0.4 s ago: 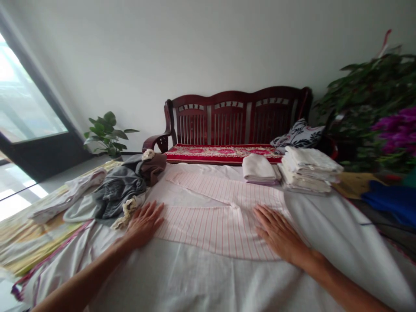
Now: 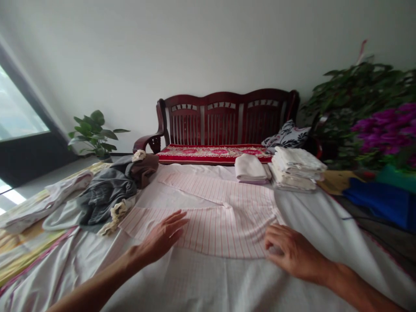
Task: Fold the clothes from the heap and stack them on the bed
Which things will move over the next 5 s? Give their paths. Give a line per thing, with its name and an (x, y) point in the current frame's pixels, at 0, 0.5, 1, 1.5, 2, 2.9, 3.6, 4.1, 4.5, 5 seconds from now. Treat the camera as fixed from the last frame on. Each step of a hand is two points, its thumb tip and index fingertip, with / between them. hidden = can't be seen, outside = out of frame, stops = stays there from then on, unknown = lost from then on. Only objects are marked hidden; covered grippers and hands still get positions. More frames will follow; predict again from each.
pink striped pants: (218, 215) (221, 215) (217, 215) (216, 215) (215, 215) (216, 216) (220, 212) (219, 214) (219, 211) (217, 188)
left hand: (180, 230)/(190, 220) (189, 253)/(198, 227) (179, 271)/(192, 239) (170, 243)/(172, 245) (174, 241)/(174, 246) (160, 219)/(161, 205) (163, 179)/(168, 179) (125, 233)/(142, 229) (136, 210)/(140, 212) (165, 166)/(164, 169)
right hand: (270, 247)/(271, 251) (291, 256)/(280, 259) (253, 225)/(249, 207) (240, 235)/(240, 236) (210, 243)/(209, 248) (244, 207)/(241, 195) (274, 199)/(269, 195) unknown

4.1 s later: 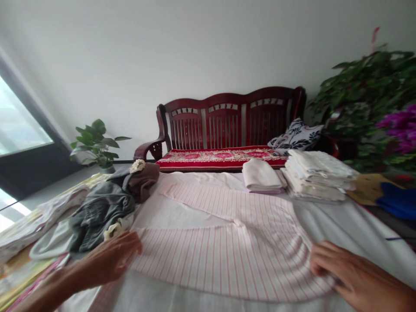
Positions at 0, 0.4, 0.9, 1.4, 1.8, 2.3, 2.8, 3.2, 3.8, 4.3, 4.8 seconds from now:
pink striped pants: (229, 234) (229, 233) (225, 201) (229, 204) (229, 203) (228, 203) (226, 214) stops
left hand: (119, 264)/(140, 256) (132, 234)/(137, 235) (165, 177)/(165, 180) (173, 183)/(173, 183) (170, 182)/(168, 182) (154, 182)/(154, 182) (153, 209)/(156, 209) (146, 217)/(155, 216) (164, 216)/(167, 215) (162, 215)/(164, 216) (202, 213)/(212, 210)

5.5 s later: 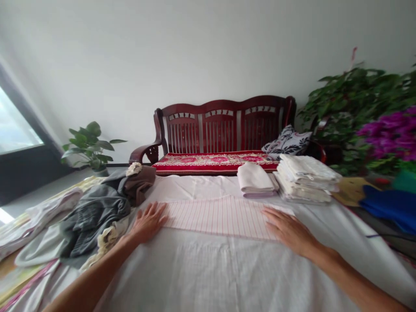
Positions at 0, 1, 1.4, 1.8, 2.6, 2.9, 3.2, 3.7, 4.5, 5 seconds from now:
pink striped pants: (220, 217) (225, 218) (225, 219) (218, 217) (218, 217) (218, 217) (218, 217) (214, 215) (222, 217) (239, 215)
left hand: (165, 216)/(164, 205) (234, 194)/(227, 201) (234, 196)/(229, 202) (233, 200)/(237, 194) (167, 205)/(168, 197) (163, 203)/(161, 195) (159, 207)/(157, 201) (151, 208)/(148, 200) (166, 194)/(163, 193) (210, 217)/(212, 215)
right hand: (268, 221)/(262, 213) (264, 209)/(260, 202) (265, 210)/(260, 201) (262, 210)/(260, 199) (256, 218)/(251, 203) (256, 215)/(252, 203) (253, 222)/(249, 208) (256, 221)/(253, 209) (258, 219)/(250, 213) (244, 227)/(235, 219)

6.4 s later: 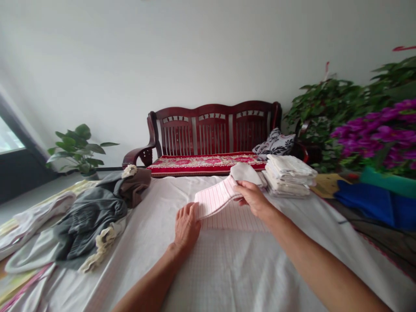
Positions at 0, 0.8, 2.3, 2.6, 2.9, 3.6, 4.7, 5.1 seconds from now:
pink striped pants: (228, 206) hidden (231, 210) (208, 216) (212, 217) (208, 216) (210, 215) (213, 217)
left hand: (194, 221)/(199, 205) (206, 225)/(219, 218) (200, 199)/(200, 202) (178, 208)/(178, 205) (191, 207)/(191, 197) (193, 214)/(193, 202) (186, 208)/(183, 212) (205, 198)/(203, 198)

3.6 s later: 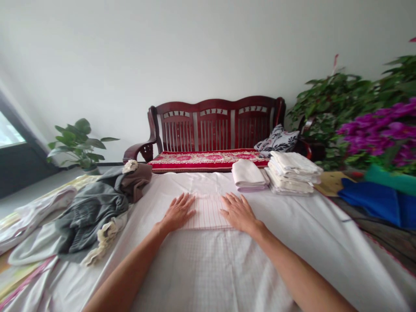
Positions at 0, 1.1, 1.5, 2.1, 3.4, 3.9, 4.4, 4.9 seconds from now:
pink striped pants: (209, 212) (212, 211) (215, 214) (217, 206) (230, 211) stops
left hand: (194, 211)/(195, 198) (187, 205)/(185, 208) (208, 195)/(205, 194) (202, 199)/(209, 190) (227, 203)/(228, 194) (227, 203)/(225, 193) (209, 197)/(204, 188) (220, 210)/(215, 209)
right hand: (221, 210)/(221, 198) (200, 218)/(200, 204) (216, 190)/(205, 197) (221, 201)/(219, 196) (241, 201)/(239, 193) (232, 211)/(233, 196) (234, 211)/(239, 196) (236, 211)/(244, 208)

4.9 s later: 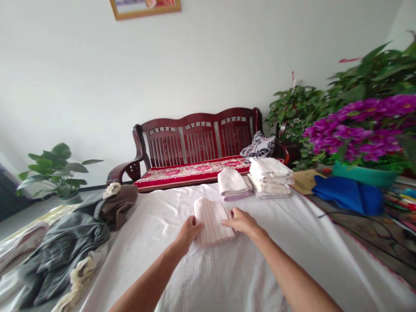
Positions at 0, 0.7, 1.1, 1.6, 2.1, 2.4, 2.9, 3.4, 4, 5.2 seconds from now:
pink striped pants: (213, 221) (223, 173) (231, 175) (231, 176) (232, 180) stops
dark gray garment: (65, 246) (65, 246) (65, 246) (65, 246) (65, 246) (65, 246) (65, 246) (65, 246) (65, 246) (99, 232)
left hand: (206, 224)/(201, 223) (216, 179)/(214, 174) (224, 180)/(221, 176) (220, 180)/(220, 175) unknown
right hand: (223, 222)/(230, 217) (234, 173)/(236, 171) (241, 173)/(243, 170) (241, 173)/(238, 169) (233, 179)/(233, 172) (233, 179)/(233, 173) (217, 205)/(214, 197) (215, 229)/(211, 221) stops

